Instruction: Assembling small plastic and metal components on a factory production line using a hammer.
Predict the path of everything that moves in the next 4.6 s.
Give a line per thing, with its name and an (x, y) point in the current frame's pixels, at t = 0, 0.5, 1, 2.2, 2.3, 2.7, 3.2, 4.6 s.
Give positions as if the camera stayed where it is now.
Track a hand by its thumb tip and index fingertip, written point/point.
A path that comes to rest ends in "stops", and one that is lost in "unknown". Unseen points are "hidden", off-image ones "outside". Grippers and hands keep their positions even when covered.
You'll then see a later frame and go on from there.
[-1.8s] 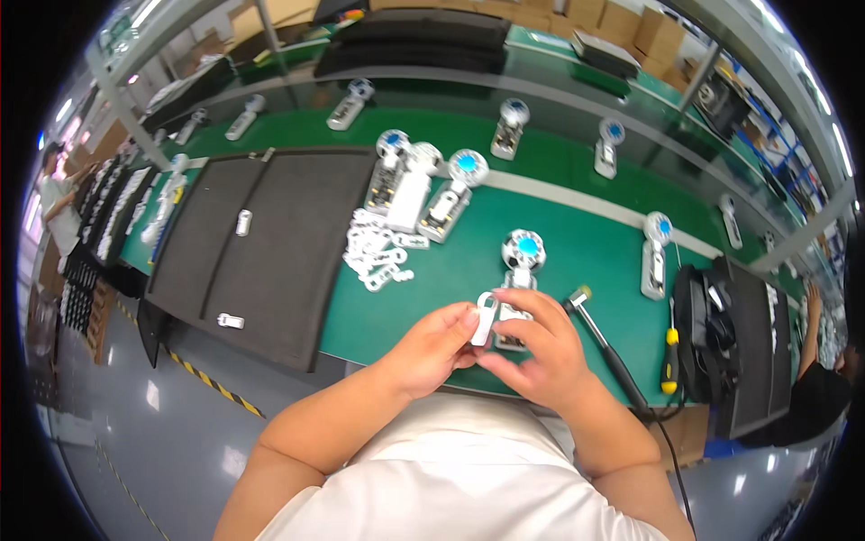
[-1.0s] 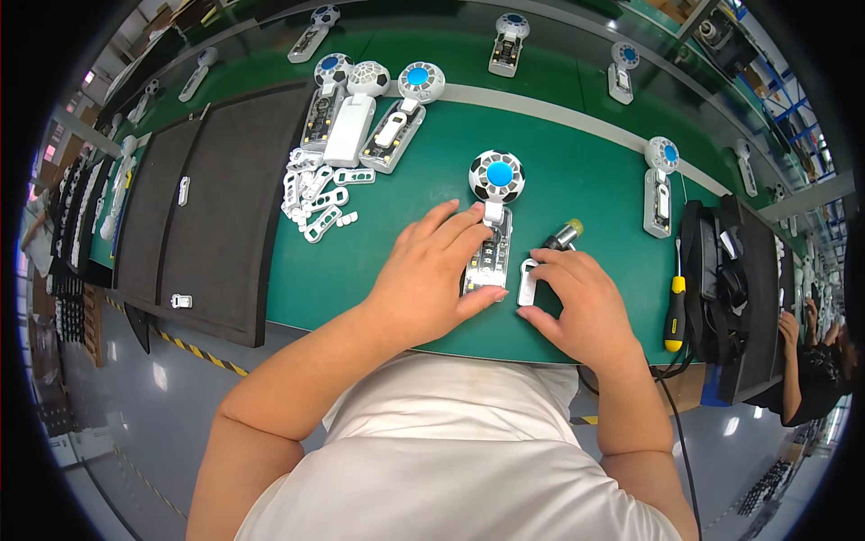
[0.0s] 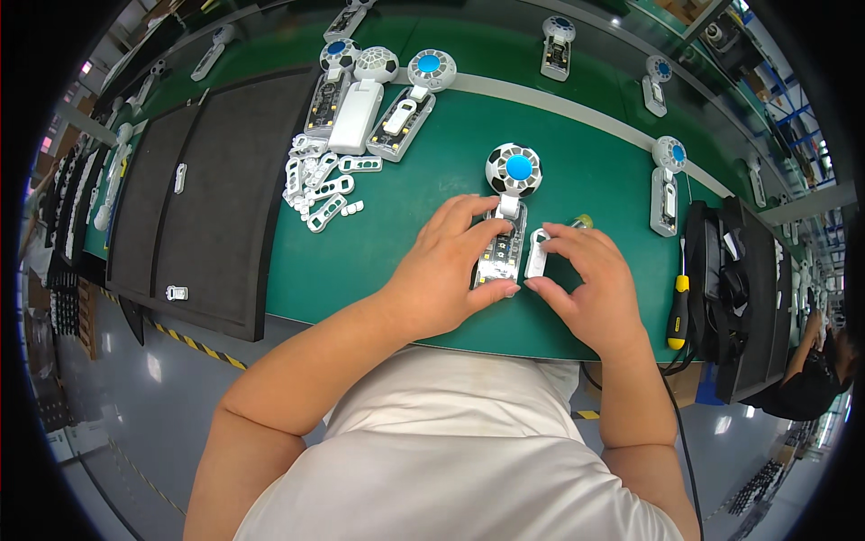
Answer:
soccer-ball handheld fan: (507, 216) (507, 218) (505, 219) (509, 223) (508, 222) (510, 218) (513, 220) (541, 171)
white plastic button cover: (537, 254) (505, 242) (502, 241) (508, 245) (506, 245) (509, 238) (509, 244) (561, 189)
small mallet hammer: (582, 225) (582, 225) (582, 225) (565, 288) (563, 285) (575, 249) (599, 256) hidden
left hand: (504, 291)/(503, 225) (508, 290)/(498, 201) (486, 318)/(510, 273) (493, 291)/(504, 247) (494, 292)/(504, 248) (491, 296)/(507, 257) (498, 295)/(505, 250) (396, 318)/(404, 284)
right hand: (537, 285)/(548, 249) (508, 275)/(512, 243) (560, 272)/(568, 233) (573, 307)/(565, 264) (572, 303)/(564, 259) (563, 264)/(557, 218) (601, 267)/(596, 236) (565, 229)/(567, 180)

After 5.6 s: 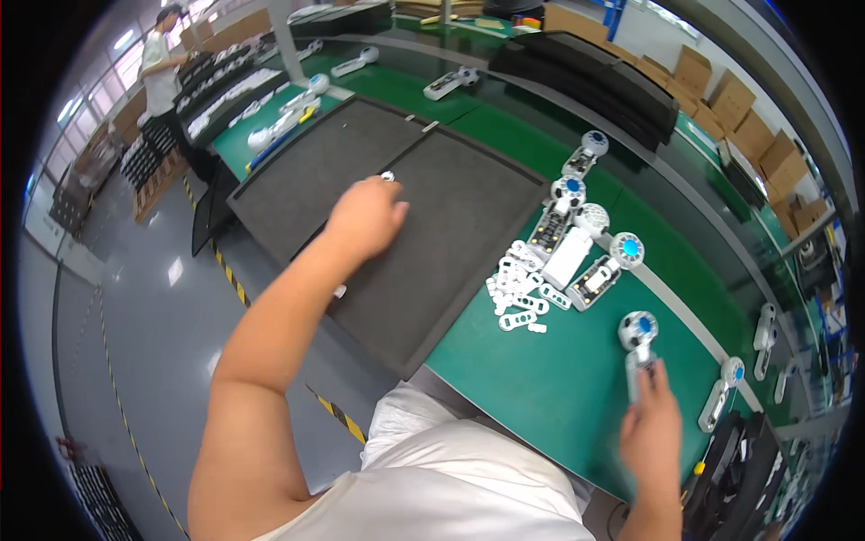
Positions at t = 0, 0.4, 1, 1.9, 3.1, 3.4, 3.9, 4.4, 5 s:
soccer-ball handheld fan: (639, 356) (621, 394) stops
white plastic button cover: (387, 179) (385, 182) (639, 438) (619, 437) (611, 413) (617, 406) stops
small mallet hammer: hidden (669, 453) (669, 453) (669, 453) (669, 453) (669, 453) (635, 453) (647, 451) (646, 437)
left hand: (404, 211)/(399, 200) (384, 187)/(376, 177) (612, 430)/(617, 408) (587, 441)/(611, 396) (587, 438)/(621, 383) (570, 452)/(605, 422) (566, 450)/(602, 429) (568, 448)/(603, 428) (581, 441)/(608, 418)
right hand: (643, 406)/(651, 366) (576, 437)/(607, 405) (606, 450)/(638, 430) (602, 454)/(620, 435) (597, 428)/(612, 405) (604, 430)/(617, 406) (622, 462)/(630, 438) (630, 461)/(640, 428) (633, 445)/(643, 413)

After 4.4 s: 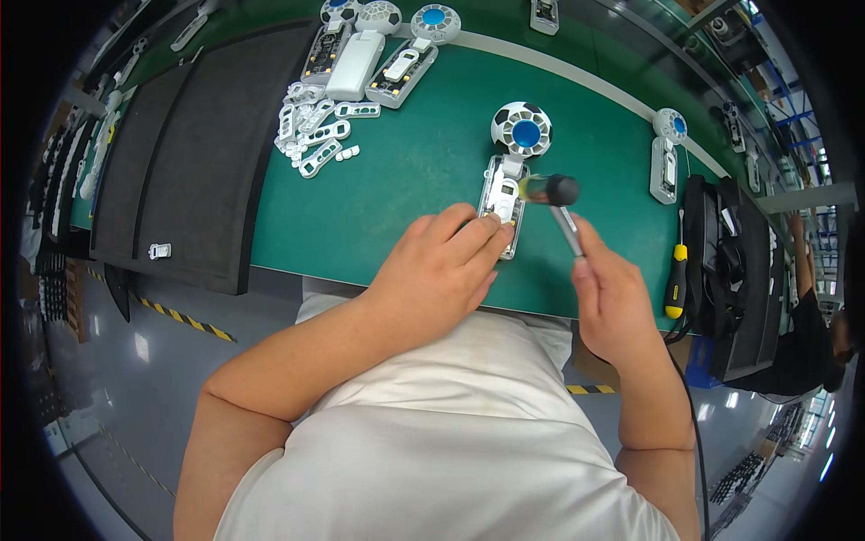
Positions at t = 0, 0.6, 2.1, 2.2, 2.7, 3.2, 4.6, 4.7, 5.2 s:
soccer-ball handheld fan: (510, 177) (510, 178) (509, 179) (509, 180) (509, 181) (508, 182) (514, 182) (515, 181) (568, 89)
white plastic button cover: (504, 199) (505, 200) (503, 206) (503, 207) (502, 206) (502, 210) (508, 208) (509, 208) (590, 122)
small mallet hammer: (576, 243) (562, 223) (583, 244) (581, 245) (607, 227) (606, 229) (602, 218) (606, 220) hidden
left hand: (481, 279)/(509, 235) (491, 262)/(507, 218) (489, 259)/(500, 211) (493, 259)/(502, 210) (485, 267)/(509, 228) (486, 273)/(509, 211) (484, 275)/(496, 217) (459, 276)/(467, 220) (398, 278)/(405, 252)
right hand: (574, 266)/(565, 218) (568, 244)/(560, 197) (582, 263)/(574, 222) (582, 264)/(573, 224) (612, 241)/(615, 209) (599, 239)/(604, 209) (610, 232)/(609, 197) (598, 227)/(605, 189) (574, 182)/(580, 101)

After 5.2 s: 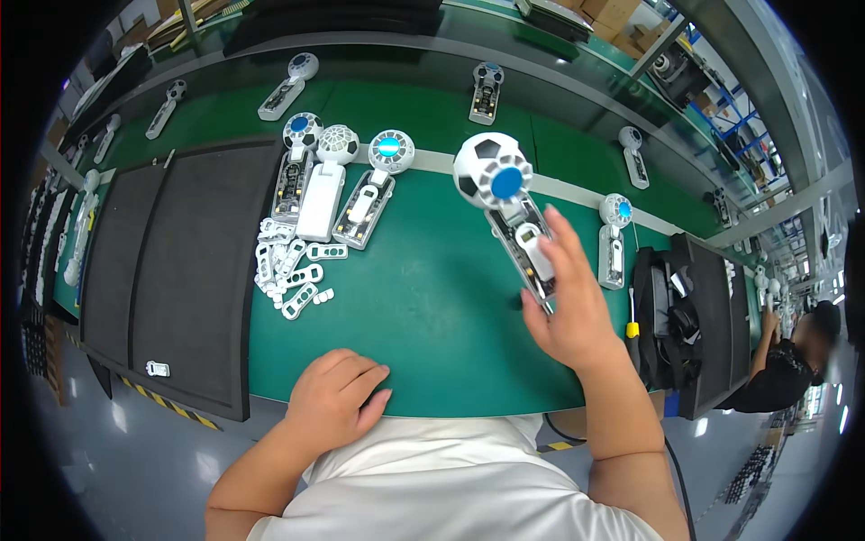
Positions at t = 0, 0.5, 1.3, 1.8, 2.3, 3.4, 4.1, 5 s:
soccer-ball handheld fan: (515, 220) (520, 248) (446, 342) (444, 342) (442, 349) (429, 342) stops
white plastic button cover: (535, 252) (547, 279) (467, 337) (469, 330) (466, 331) (413, 367) (424, 371) (429, 369)
yellow and black screwdriver: (632, 341) (632, 341) (633, 334) (663, 323) (640, 363) (577, 417) (620, 337) (584, 334)
left hand: (380, 394)/(384, 375) (378, 392)/(384, 373) (415, 383)/(435, 341) (418, 381)/(443, 339) (423, 391)/(432, 339) (408, 347)/(406, 288) (427, 404)/(417, 332) (407, 406)/(432, 374)
right hand: (526, 296)/(526, 231) (540, 315)/(572, 248) (627, 346)/(641, 319) (674, 335)/(685, 310) (675, 380)/(657, 328) (542, 440)/(561, 409) (606, 335)/(615, 322) (550, 363)/(552, 347)

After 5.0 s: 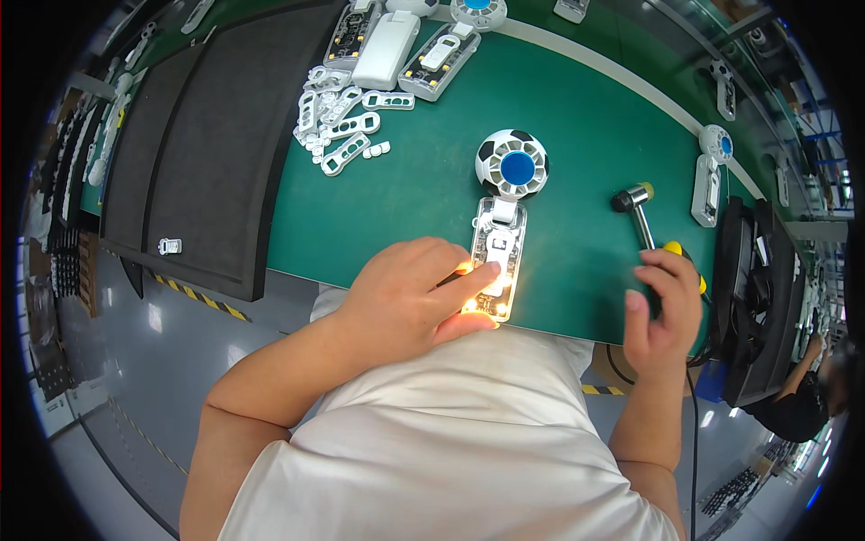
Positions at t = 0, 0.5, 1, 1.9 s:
white plastic button cover: (496, 261) (495, 260) (493, 260) (528, 208)
yellow and black screwdriver: (683, 264) (672, 252) (711, 272) (511, 402)
left hand: (457, 307)/(497, 269) (465, 311)/(497, 269) (473, 271)/(536, 215) (469, 269)/(476, 193)
right hand: (634, 289)/(640, 269) (680, 255)/(689, 240) (775, 306)/(738, 250) (461, 454)/(489, 396)

